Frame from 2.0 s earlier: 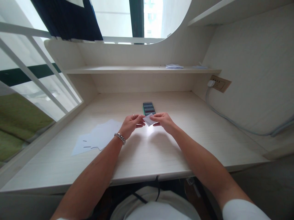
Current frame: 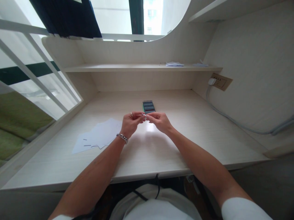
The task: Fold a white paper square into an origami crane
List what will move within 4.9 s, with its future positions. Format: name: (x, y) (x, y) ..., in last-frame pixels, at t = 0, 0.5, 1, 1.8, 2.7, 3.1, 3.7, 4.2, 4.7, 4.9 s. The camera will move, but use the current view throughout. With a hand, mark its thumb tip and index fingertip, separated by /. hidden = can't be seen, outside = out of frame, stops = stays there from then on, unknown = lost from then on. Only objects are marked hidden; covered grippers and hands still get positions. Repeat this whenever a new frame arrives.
right hand: (146, 116)/(144, 116) (146, 116)/(144, 118) (147, 116)/(144, 118) (150, 113)/(149, 111) (148, 119)/(147, 116) (148, 118)/(147, 116) (149, 116)/(148, 115) (149, 119)/(145, 116) stops

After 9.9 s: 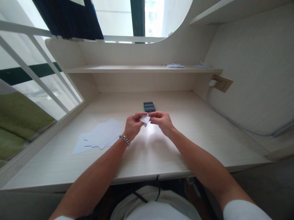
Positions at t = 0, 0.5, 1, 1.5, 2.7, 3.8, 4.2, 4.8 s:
left hand: (149, 121)/(148, 115) (149, 118)/(147, 117) (152, 122)/(149, 123) (149, 118)/(147, 115) (149, 117)/(147, 119) (150, 121)/(148, 115) (151, 122)/(149, 115) (149, 118)/(147, 117)

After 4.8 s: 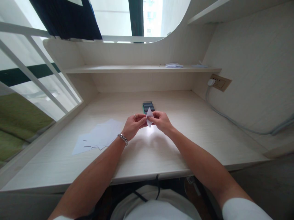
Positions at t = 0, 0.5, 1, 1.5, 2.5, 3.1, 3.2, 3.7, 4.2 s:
folded white origami paper: (149, 117) (147, 119) (146, 119) (145, 119) (148, 126) (148, 126) (148, 125) (147, 117) (147, 116)
left hand: (147, 118)/(146, 117) (147, 118)/(144, 118) (148, 118)/(144, 118) (147, 118)/(144, 119) (151, 123)/(148, 125) (151, 124)/(148, 126) (151, 123)/(148, 125) (147, 118)/(145, 117) (148, 118)/(145, 115)

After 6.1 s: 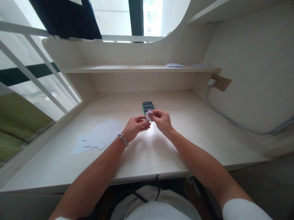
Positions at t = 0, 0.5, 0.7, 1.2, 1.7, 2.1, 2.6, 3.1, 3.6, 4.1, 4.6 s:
folded white origami paper: (149, 116) (147, 118) (146, 119) (147, 119) (147, 115) (147, 121) (147, 123) stops
left hand: (150, 121)/(149, 119) (147, 118)/(145, 114) (146, 118)/(144, 116) (147, 119)/(144, 117) (149, 119)/(145, 120) (147, 120)/(146, 122) (145, 121)/(145, 123) (146, 120)/(146, 121) (145, 120)/(144, 122) stops
right hand: (148, 114)/(149, 114) (146, 117)/(147, 116) (147, 118)/(146, 116) (148, 119)/(148, 117) (147, 117)/(149, 114) (146, 119)/(147, 118) (147, 120)/(146, 121) (146, 120)/(146, 122) (147, 120)/(148, 121) (147, 122)/(147, 123) (145, 122)/(147, 123)

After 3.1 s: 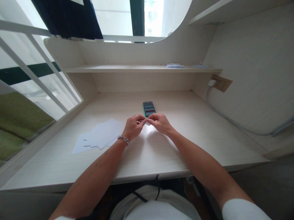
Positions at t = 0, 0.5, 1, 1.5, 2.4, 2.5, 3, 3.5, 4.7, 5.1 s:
folded white origami paper: (147, 122) (148, 123) (147, 124) (146, 123) (146, 121) (146, 122) (145, 121) (144, 120) (147, 120) (147, 115)
right hand: (147, 120)/(147, 121) (148, 119)/(149, 121) (147, 122)/(148, 123) (146, 122)/(148, 123) (147, 119)/(148, 120) (147, 120)/(148, 121) (148, 119)/(148, 120) (149, 118)/(149, 120) (149, 115)/(151, 117) (149, 116)/(150, 116)

